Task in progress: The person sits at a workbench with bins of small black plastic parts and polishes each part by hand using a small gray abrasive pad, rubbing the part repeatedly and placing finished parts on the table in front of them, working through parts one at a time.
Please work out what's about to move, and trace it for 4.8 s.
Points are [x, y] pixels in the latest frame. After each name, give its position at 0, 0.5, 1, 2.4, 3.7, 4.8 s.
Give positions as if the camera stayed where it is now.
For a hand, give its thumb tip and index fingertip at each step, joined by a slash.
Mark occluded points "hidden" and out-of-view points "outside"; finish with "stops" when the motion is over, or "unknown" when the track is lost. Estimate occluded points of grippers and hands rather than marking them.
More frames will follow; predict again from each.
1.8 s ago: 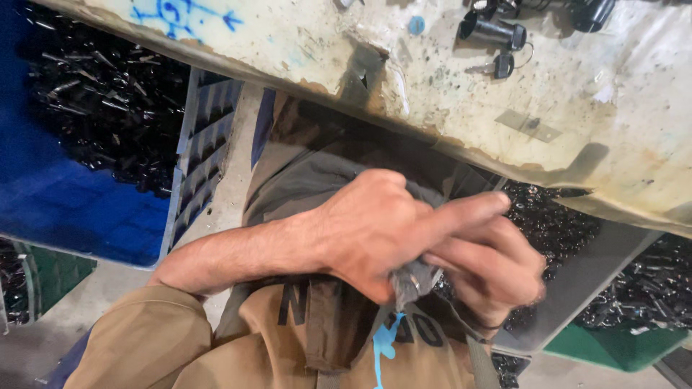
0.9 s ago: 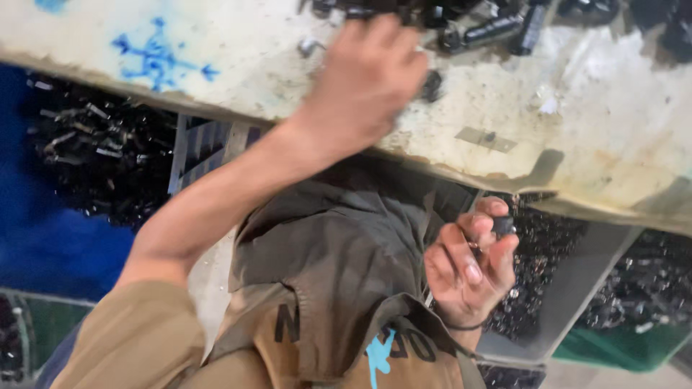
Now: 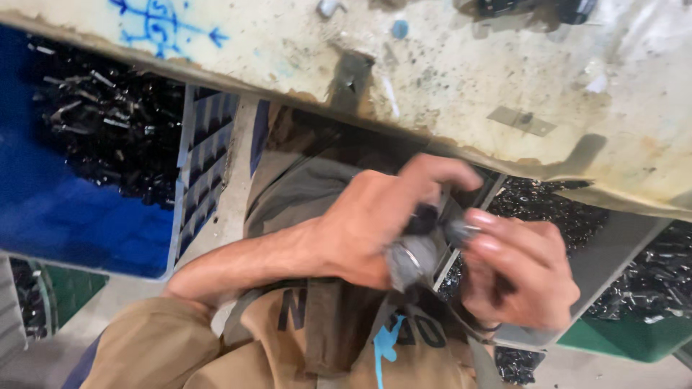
left hand: [435, 258]/[456, 173] [332, 235]/[387, 148] [393, 12]/outside [387, 275]/[484, 182] outside [428, 135]/[433, 108]
right hand: [461, 234]/[482, 225] [464, 206]/[453, 188] [513, 219]/[514, 174] [424, 246]/[438, 227] [475, 197]/[469, 186] [578, 248]/[565, 235]

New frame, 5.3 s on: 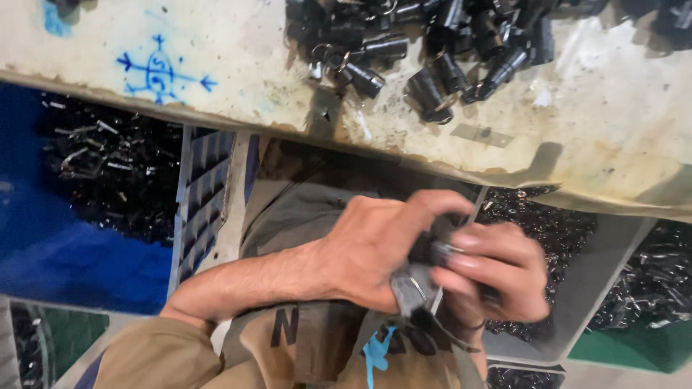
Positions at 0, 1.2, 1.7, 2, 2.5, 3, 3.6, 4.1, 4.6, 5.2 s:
black lock housing with keys: [362, 79] hidden [376, 197] [342, 165] [268, 94] [274, 122] [281, 152] [383, 235] hidden hidden
small round black insert: hidden [489, 218] [468, 216] [452, 211] [426, 202] [433, 201] [439, 199] [433, 223] hidden hidden
left hand: [442, 276]/[460, 203] [385, 78]/[393, 59] [406, 221]/[403, 183] [416, 255]/[436, 195] [305, 86]/[275, 38] [398, 239]/[415, 195] [327, 140]/[304, 121] [414, 256]/[402, 220] [369, 286]/[435, 188] [327, 35]/[310, 4]
right hand: [434, 272]/[464, 249] [507, 218]/[487, 191] [506, 227]/[482, 197] [441, 228]/[450, 218] [450, 194]/[423, 180] [437, 225]/[433, 219] [455, 212]/[438, 171] [446, 235]/[452, 220] [394, 257]/[399, 236] [466, 207]/[435, 186]

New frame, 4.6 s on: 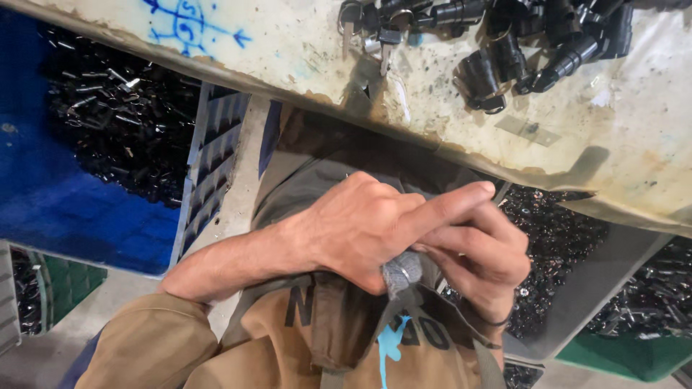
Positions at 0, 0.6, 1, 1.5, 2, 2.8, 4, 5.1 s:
small round black insert: hidden [475, 200] [483, 212] hidden hidden hidden hidden hidden
left hand: [386, 274]/[473, 183] outside [356, 79]/[328, 12] [387, 279]/[484, 183] [379, 279]/[471, 191] unknown
right hand: [416, 249]/[426, 228] [500, 206]/[471, 179] [507, 224]/[501, 203] [437, 255]/[448, 240] [422, 252]/[431, 239] [525, 237]/[501, 214] [425, 247]/[436, 227] unknown

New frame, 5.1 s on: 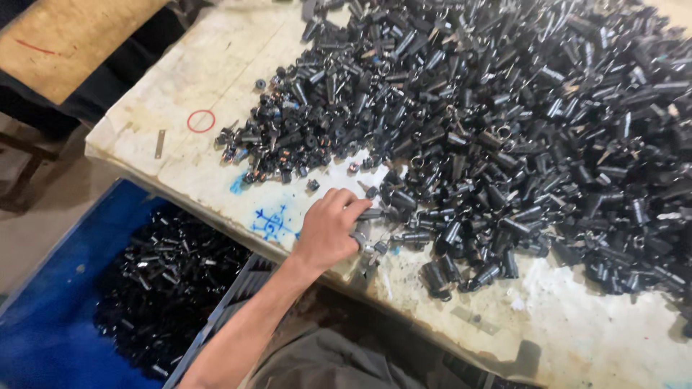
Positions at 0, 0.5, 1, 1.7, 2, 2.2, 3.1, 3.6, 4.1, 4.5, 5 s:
black lock housing with keys: [370, 214] [377, 235] [364, 340] [367, 373] [368, 388] outside hidden hidden hidden hidden hidden
black lock housing with keys: hidden hidden hidden hidden hidden hidden hidden hidden [376, 331] [386, 340] [398, 351]
small round black insert: hidden hidden hidden hidden hidden hidden hidden [420, 359] [437, 346] [425, 355] [412, 365]
left hand: [352, 230]/[369, 204] [401, 253]/[388, 234] [402, 363]/[381, 349] outside outside outside/[389, 376] [245, 322]/[258, 266] [397, 217]/[416, 201] [399, 355]/[397, 326] [390, 376]/[404, 344] [405, 382]/[420, 321]

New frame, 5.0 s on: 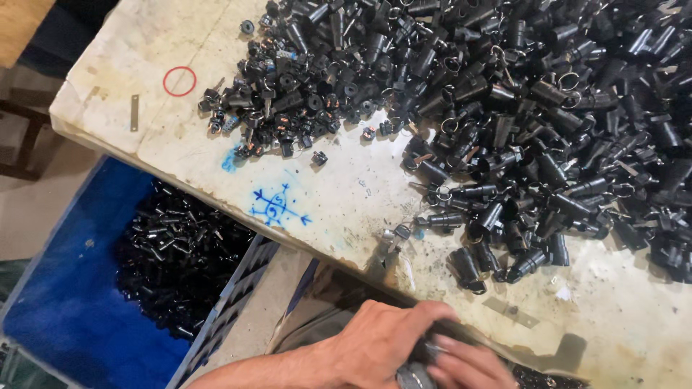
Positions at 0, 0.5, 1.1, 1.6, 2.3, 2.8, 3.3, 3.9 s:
black lock housing with keys: hidden hidden hidden [366, 221] [430, 362] [363, 252] [379, 309] hidden
small round black insert: hidden hidden hidden [460, 346] [442, 366] [487, 349] [473, 369] [449, 375]
left hand: [429, 382]/[447, 316] [359, 370]/[413, 298] [397, 157]/[426, 142] [390, 250]/[387, 233] outside/[458, 326] [375, 261]/[387, 233] [407, 332]/[410, 299] outside/[432, 342]
right hand: [438, 359]/[452, 353] [425, 361]/[429, 345] [496, 379]/[475, 359] [470, 360]/[464, 326] [451, 376]/[455, 373] [502, 356]/[480, 333] [489, 376]/[466, 336] outside/[478, 378]

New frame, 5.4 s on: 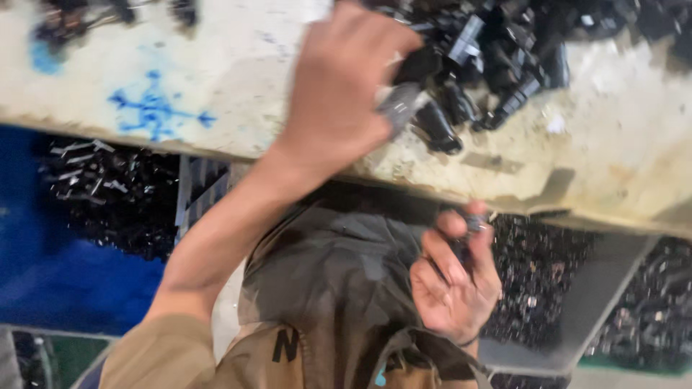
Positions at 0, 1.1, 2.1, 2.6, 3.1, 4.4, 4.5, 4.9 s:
black lock housing with keys: [437, 128] [437, 128] [444, 136] [391, 245] hidden hidden hidden hidden
black lock housing with keys: hidden hidden hidden hidden hidden [327, 20] [339, 59] [388, 236]
small round black insert: hidden hidden [486, 243] [468, 261] hidden hidden hidden hidden
small round black insert: hidden hidden hidden hidden hidden [454, 226] [453, 233] [452, 264]
left hand: [392, 98]/[394, 66] [398, 313]/[435, 193] [411, 130]/[444, 110] [410, 282]/[415, 220] [374, 316]/[448, 211] [310, 58]/[314, 46] unknown
right hand: [489, 233]/[473, 200] [415, 275]/[430, 259] [514, 241]/[492, 231] [496, 284]/[492, 259] [410, 288]/[417, 269] [483, 238]/[461, 224] [483, 240]/[469, 225] [450, 267]/[470, 253]

